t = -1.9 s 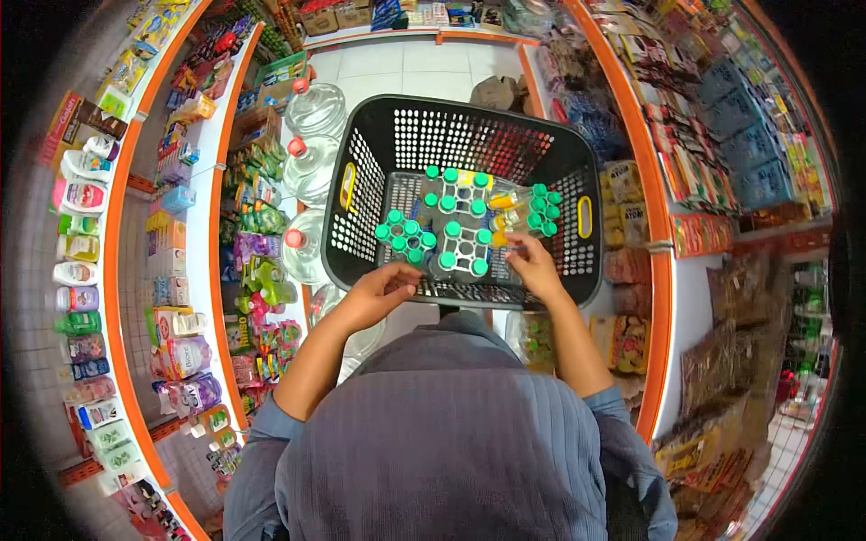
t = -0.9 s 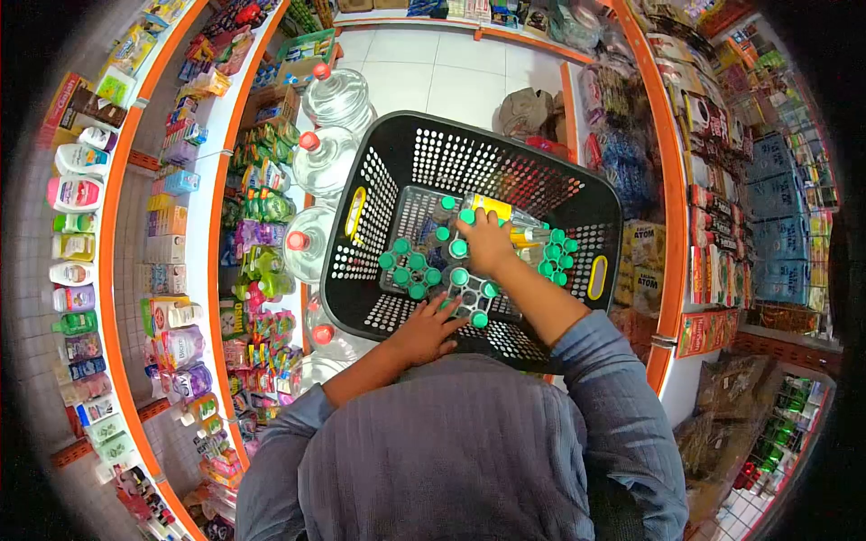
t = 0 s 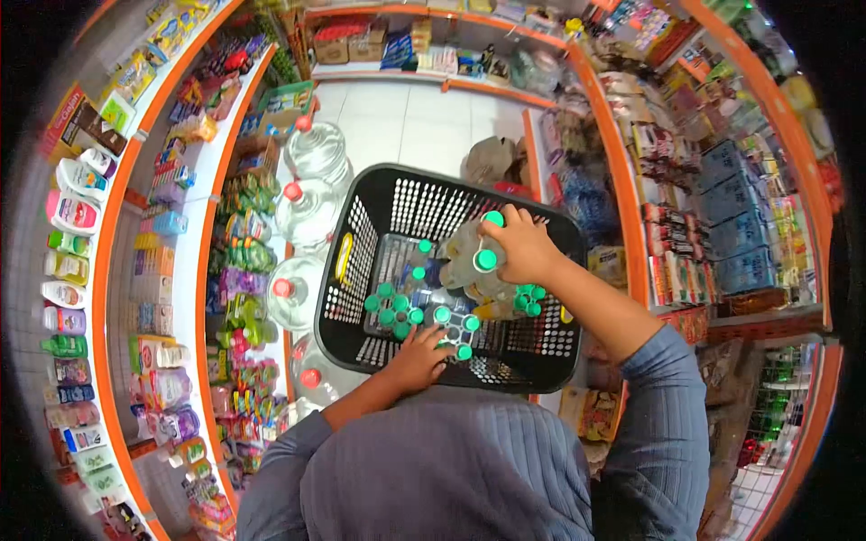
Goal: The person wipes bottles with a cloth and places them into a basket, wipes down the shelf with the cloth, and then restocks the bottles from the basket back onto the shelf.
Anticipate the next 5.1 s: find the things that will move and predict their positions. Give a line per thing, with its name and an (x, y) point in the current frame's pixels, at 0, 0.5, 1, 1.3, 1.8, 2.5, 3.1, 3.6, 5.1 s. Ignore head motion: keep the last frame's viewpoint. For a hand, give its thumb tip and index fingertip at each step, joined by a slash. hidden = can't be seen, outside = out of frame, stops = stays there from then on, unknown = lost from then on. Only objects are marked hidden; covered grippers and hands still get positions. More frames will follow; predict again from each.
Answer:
four-pack of tall green-capped bottles: (478, 262) (546, 334) hidden hidden hidden hidden hidden hidden hidden
left hand: (443, 368)/(456, 349) (490, 394)/(457, 323) outside unknown
right hand: (509, 271)/(486, 234) (615, 355)/(600, 264) unknown

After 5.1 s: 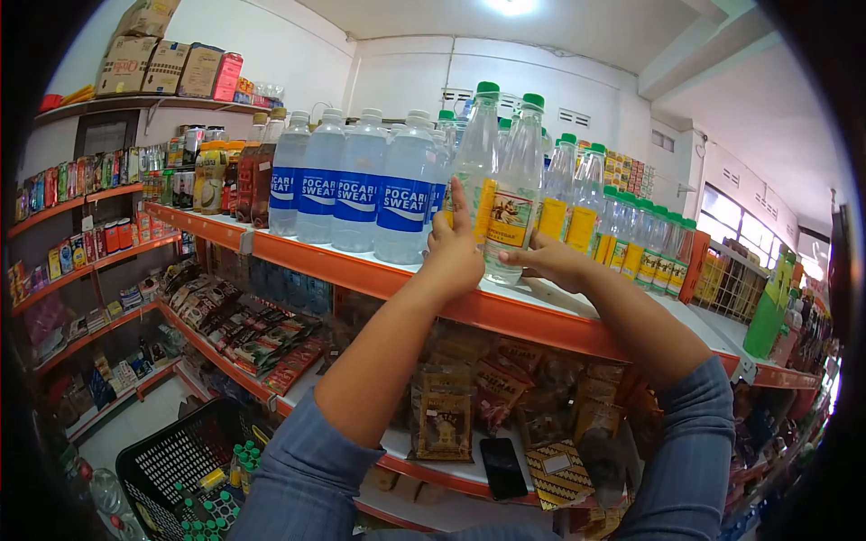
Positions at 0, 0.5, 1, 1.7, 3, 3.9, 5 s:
four-pack of tall green-capped bottles: (221, 510) (221, 510) (221, 510) (221, 510) (221, 510) (183, 473) (119, 381)
left hand: (474, 254)/(451, 180) (466, 250)/(450, 186) (466, 253)/(450, 187) (464, 330)/(468, 281) (215, 534)/(190, 512) (232, 525)/(208, 499) (202, 470)/(173, 423)
right hand: (500, 257)/(502, 240) (490, 258)/(500, 236) (492, 257)/(498, 233) (593, 312)/(599, 271) (246, 508)/(231, 484) (238, 511)/(218, 486) (207, 473)/(197, 412)

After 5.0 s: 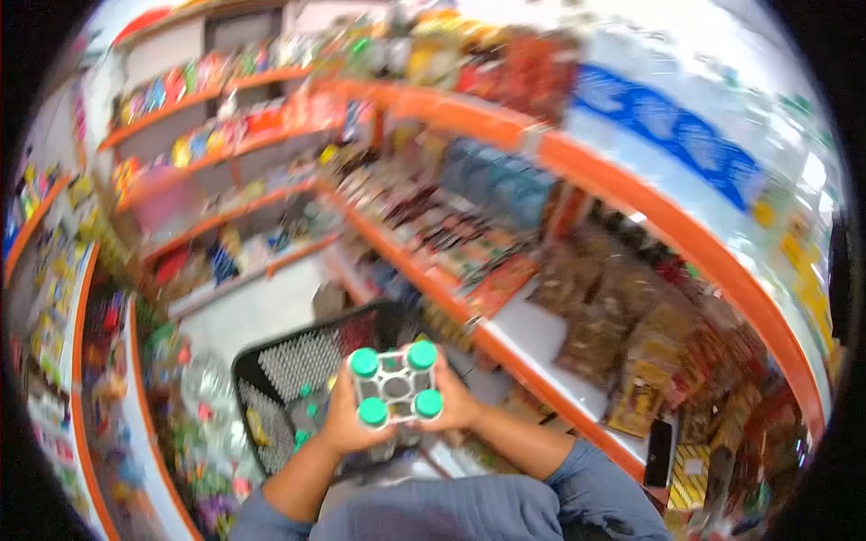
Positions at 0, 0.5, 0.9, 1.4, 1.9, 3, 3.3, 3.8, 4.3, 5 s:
four-pack of tall green-capped bottles: (395, 388) (750, 435) hidden hidden (826, 274) (832, 274) (826, 264) (830, 271) (831, 269) (812, 244)
left hand: (399, 422)/(368, 357) (810, 384)/(803, 297) unknown
right hand: (407, 427)/(411, 347) (811, 386)/(803, 287) unknown

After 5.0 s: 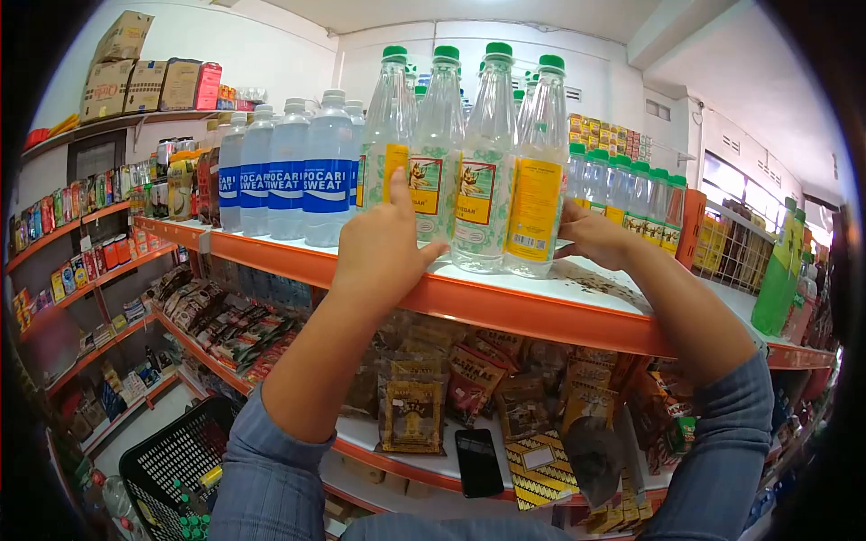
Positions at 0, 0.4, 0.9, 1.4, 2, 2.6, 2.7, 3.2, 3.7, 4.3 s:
left hand: (435, 242)/(393, 166) (435, 252)/(401, 163) (446, 117)/(425, 76) (458, 114)/(441, 67) (455, 145)/(436, 91) (484, 248)/(477, 168) (483, 247)/(476, 168) (473, 245)/(461, 166) (365, 477)/(378, 458) outside/(246, 537)
right hand: (545, 227)/(537, 200) (544, 232)/(531, 207) (544, 242)/(530, 218) (542, 242)/(528, 217) (542, 243)/(525, 218) (542, 243)/(530, 206) (542, 243)/(532, 205) (559, 241)/(546, 210) (496, 461)/(480, 437) (166, 477)/(192, 477)

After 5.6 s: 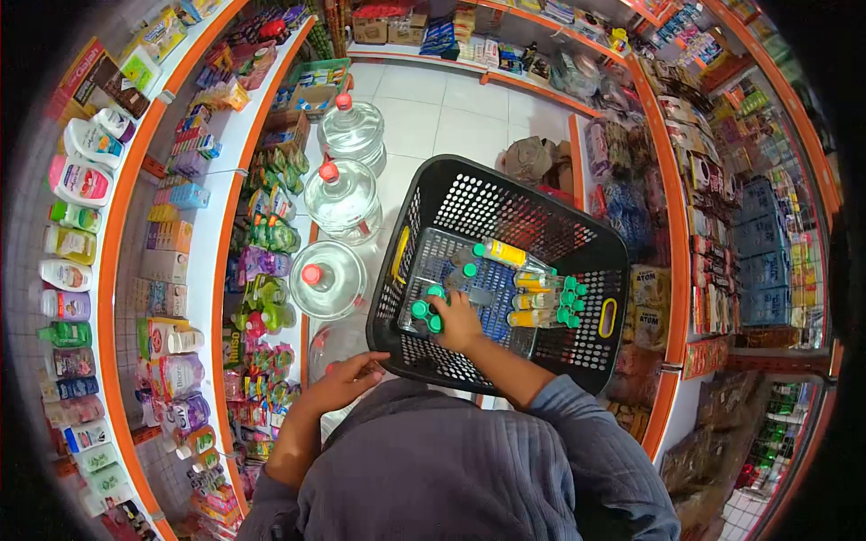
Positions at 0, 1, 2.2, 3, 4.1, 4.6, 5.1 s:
six-pack of small green-capped bottles: (430, 311) (589, 362) hidden hidden hidden hidden hidden
left hand: (381, 380)/(387, 355) (473, 385)/(480, 362) unknown
right hand: (438, 335)/(430, 300) (596, 405)/(613, 372) unknown

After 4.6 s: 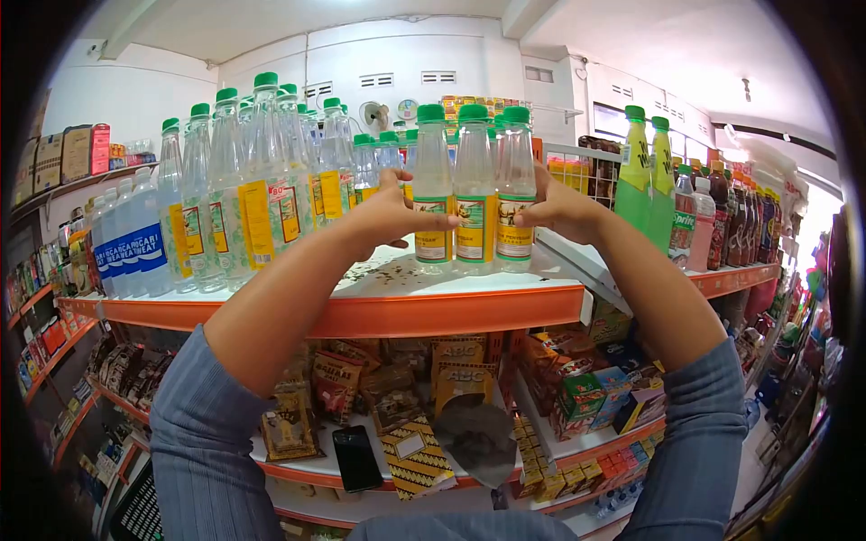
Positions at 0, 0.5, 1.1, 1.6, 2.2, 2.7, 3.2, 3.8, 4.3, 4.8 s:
six-pack of small green-capped bottles: (474, 189) (474, 191) (478, 192) (495, 190) (503, 193) (508, 195) (514, 195) stops
left hand: (456, 222)/(402, 181) (461, 240)/(427, 186) (456, 250)/(427, 193) (475, 240)/(436, 197) (481, 247)/(476, 212) (481, 250)/(490, 212) (477, 248)/(463, 193) (479, 256)/(449, 199) (464, 265)/(456, 197) (310, 516)/(387, 478)
right hand: (517, 223)/(503, 157) (496, 244)/(509, 181) (516, 227)/(511, 183) (523, 221)/(526, 191) (539, 223)/(519, 207) (545, 216)/(518, 206) (554, 213)/(525, 207) (554, 221)/(535, 212) (601, 223)/(585, 207) (537, 479)/(530, 447)

